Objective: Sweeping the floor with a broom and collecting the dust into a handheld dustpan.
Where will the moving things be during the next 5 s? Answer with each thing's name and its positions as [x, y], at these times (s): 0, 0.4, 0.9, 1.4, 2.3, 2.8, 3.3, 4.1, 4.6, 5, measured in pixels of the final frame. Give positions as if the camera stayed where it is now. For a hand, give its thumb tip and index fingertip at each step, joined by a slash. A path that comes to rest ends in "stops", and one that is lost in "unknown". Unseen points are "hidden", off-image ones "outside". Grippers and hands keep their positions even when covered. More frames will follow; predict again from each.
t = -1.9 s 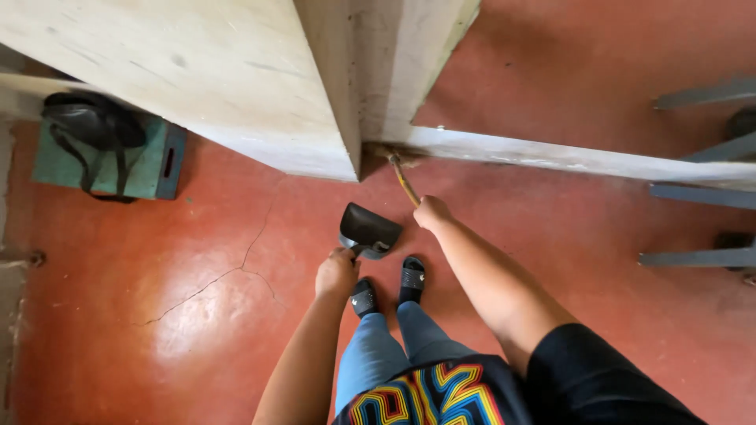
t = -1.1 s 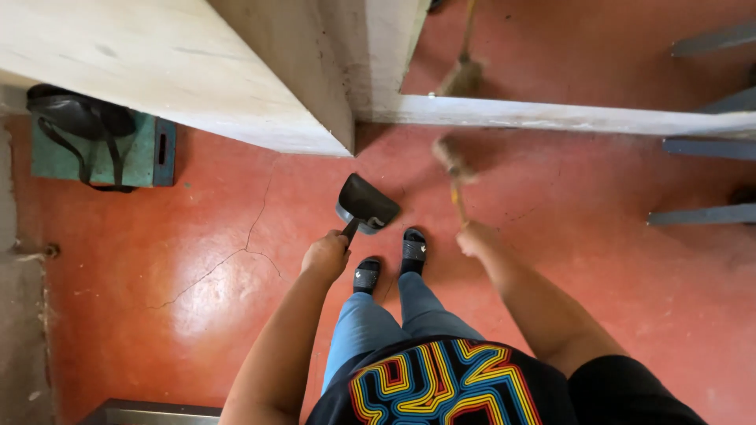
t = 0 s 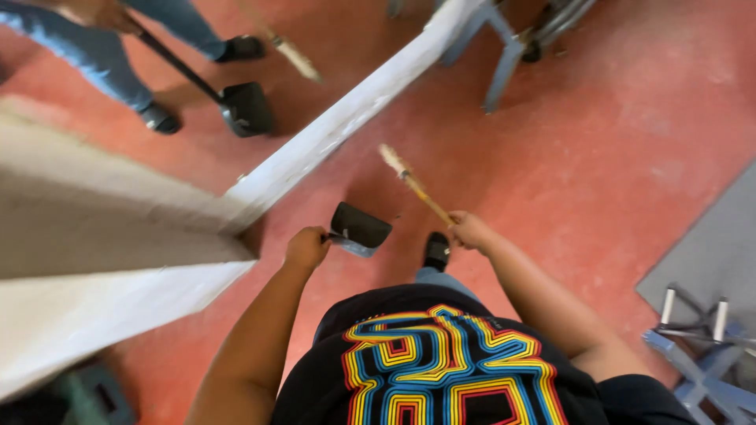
broom with yellow wooden handle: [416, 188] [457, 149] [469, 111] [485, 70] [450, 61] [456, 61] [436, 84] [459, 74] [400, 127] [435, 109]
black long-handled dustpan: [358, 230] [413, 168] [428, 105] [423, 65] [415, 61] [408, 68] [416, 72] [418, 73] [395, 95] [394, 93]
left hand: [329, 242]/[324, 237] [390, 182]/[384, 177] [406, 120]/[398, 116] [407, 100]/[401, 93] [401, 80]/[391, 80] [401, 87]/[392, 84] [400, 89]/[392, 83] [385, 96]/[375, 95] [364, 114]/[356, 109] [373, 109]/[364, 105]
right hand: [451, 225]/[451, 214] [492, 182]/[490, 175] [489, 148]/[491, 140] [490, 122]/[490, 118] [456, 101]/[456, 90] [472, 100]/[470, 95] [469, 121]/[468, 121] [480, 121]/[478, 116] [434, 158]/[427, 153] [447, 149]/[448, 144]

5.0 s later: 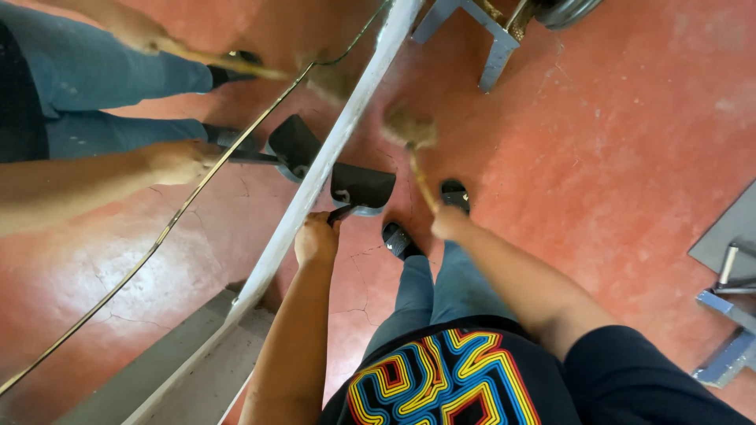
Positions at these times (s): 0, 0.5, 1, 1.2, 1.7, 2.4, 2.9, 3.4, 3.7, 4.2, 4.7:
broom with yellow wooden handle: [417, 169] [403, 207] [447, 185] [488, 187] [627, 145] [699, 83] [683, 1] [694, 44] [651, 53] [658, 59] outside
black long-handled dustpan: [360, 190] [357, 209] [419, 213] [464, 198] [566, 142] [654, 105] [674, 60] [659, 65] [671, 61] [670, 65] [721, 71]
left hand: [341, 225]/[329, 219] [343, 254]/[332, 254] [384, 232]/[373, 229] [426, 218]/[413, 215] [533, 187]/[514, 184] [627, 156]/[603, 153] [689, 116]/[662, 123] [677, 128]/[654, 132] [684, 116]/[664, 121] [677, 111]/[659, 117] [728, 92]/[702, 103]
right hand: [442, 228]/[443, 208] [454, 248]/[448, 234] [504, 223]/[498, 216] [550, 207]/[534, 192] [693, 184]/[670, 170] outside/[749, 94] outside/[725, 17] outside [733, 64]/[699, 58] [749, 77]/[713, 65] outside

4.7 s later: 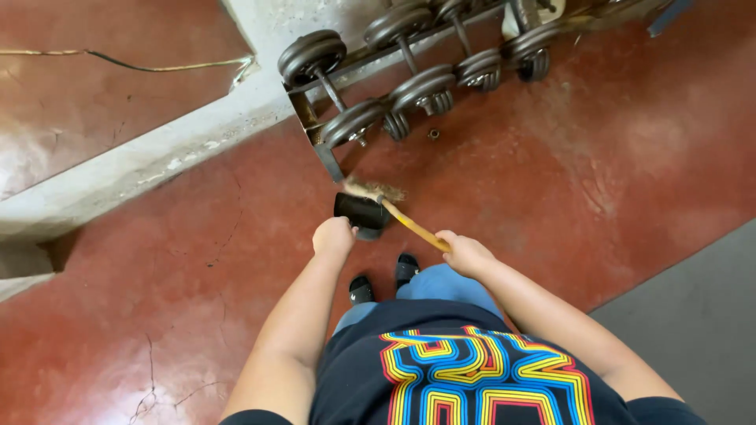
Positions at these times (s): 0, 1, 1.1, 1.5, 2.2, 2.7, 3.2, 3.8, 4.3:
broom with yellow wooden handle: [399, 215] [411, 107] [411, 109] [381, 89] [391, 129] [391, 185] [386, 163] [396, 159] [413, 170]
black long-handled dustpan: [359, 216] [401, 138] [400, 137] [392, 136] [382, 159] [378, 181] [375, 184] [377, 184] [383, 188]
left hand: [354, 231]/[345, 231] [400, 171]/[382, 168] [400, 166]/[382, 162] [397, 171]/[379, 173] [405, 192]/[388, 195] [397, 209]/[384, 213] [394, 198]/[386, 202] [395, 201]/[386, 206] [395, 229]/[378, 220]
right hand: [445, 254]/[438, 237] [453, 147]/[440, 131] [450, 146]/[438, 129] [413, 134]/[409, 127] [423, 142]/[417, 135] [436, 207]/[431, 197] [411, 186]/[415, 177] [427, 191]/[430, 181] [464, 194]/[466, 184]

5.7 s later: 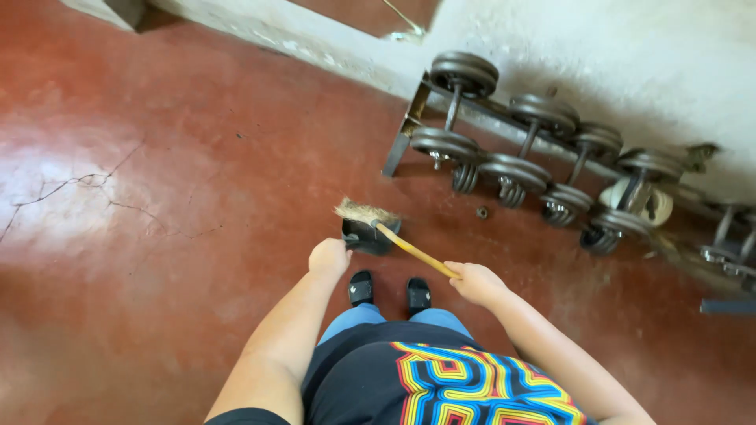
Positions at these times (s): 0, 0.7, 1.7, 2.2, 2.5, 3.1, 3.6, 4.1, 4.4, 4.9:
broom with yellow wooden handle: [398, 241] [372, 249] [267, 269] [242, 339] [207, 273] [196, 395] [168, 357] [94, 384] [118, 380] outside
black long-handled dustpan: [369, 235] [342, 278] [228, 361] [201, 390] [187, 409] outside [159, 424] outside outside outside
left hand: [349, 254]/[341, 250] [331, 311]/[308, 292] [251, 395]/[240, 395] [228, 406]/[220, 410] outside outside outside outside outside outside
right hand: [452, 282]/[446, 265] [443, 267]/[429, 250] [307, 288]/[305, 267] [276, 304]/[270, 295] [250, 281]/[254, 262] [220, 362]/[223, 345] [208, 335]/[205, 322] [113, 343]/[112, 333] [150, 350]/[149, 341] [118, 394]/[119, 390]

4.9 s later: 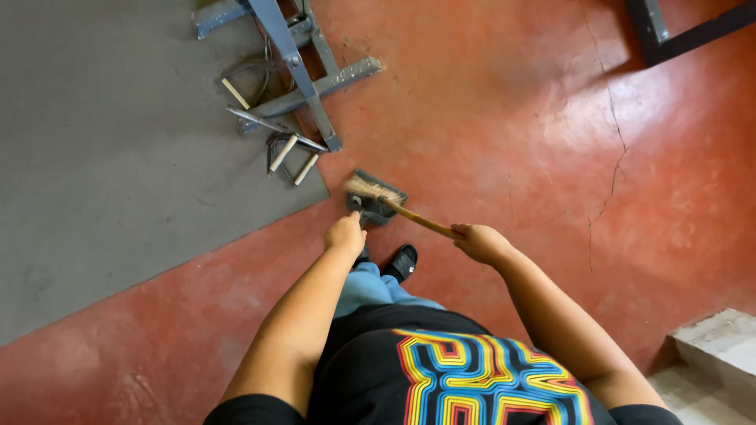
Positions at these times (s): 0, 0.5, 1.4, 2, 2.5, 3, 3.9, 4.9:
broom with yellow wooden handle: [403, 210] [414, 159] [379, 89] [383, 89] [396, 116] [372, 106] [394, 156] [466, 79]
black long-handled dustpan: [374, 199] [361, 192] [353, 150] [348, 147] [341, 154] [339, 154] [356, 158] [445, 117]
left hand: [364, 233]/[356, 224] [347, 214]/[339, 206] [367, 172]/[351, 169] [368, 165]/[352, 161] [369, 164]/[351, 160] [364, 168]/[348, 161] [370, 189]/[352, 181] [432, 145]/[413, 138]
right hand: [456, 244]/[456, 230] [457, 193]/[459, 184] [418, 99]/[423, 98] [438, 104]/[430, 97] [455, 93]/[447, 97] [424, 116]/[422, 119] [458, 138]/[447, 136] [524, 59]/[510, 57]

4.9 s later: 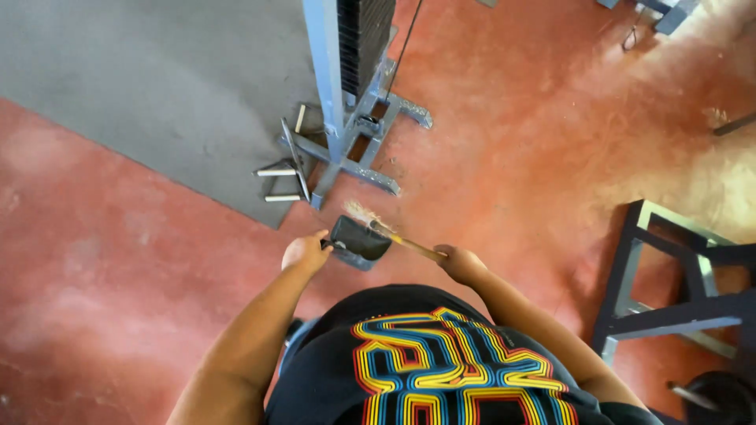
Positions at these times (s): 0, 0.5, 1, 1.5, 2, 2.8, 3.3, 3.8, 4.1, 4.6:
broom with yellow wooden handle: [395, 236] [433, 226] [451, 202] [470, 175] [458, 176] [440, 130] [456, 131] [420, 154] [446, 153] [451, 165]
black long-handled dustpan: [357, 243] [400, 229] [415, 211] [435, 192] [438, 174] [437, 160] [435, 163] [434, 156] [432, 166] [434, 170]
left hand: [328, 249]/[325, 234] [381, 242]/[370, 227] [408, 230]/[399, 216] [433, 202]/[419, 198] [454, 194]/[441, 194] [457, 182]/[443, 175] [460, 182]/[445, 175] [461, 177]/[446, 170] [462, 189]/[447, 181] [456, 188]/[446, 181]
right hand: [437, 261]/[435, 254] [478, 247]/[469, 240] [496, 238]/[490, 231] [518, 186]/[511, 180] [513, 185]/[502, 181] [462, 151]/[460, 152] [512, 139]/[496, 134] [466, 177]/[454, 173] [490, 155]/[491, 157] [499, 184]/[494, 185]

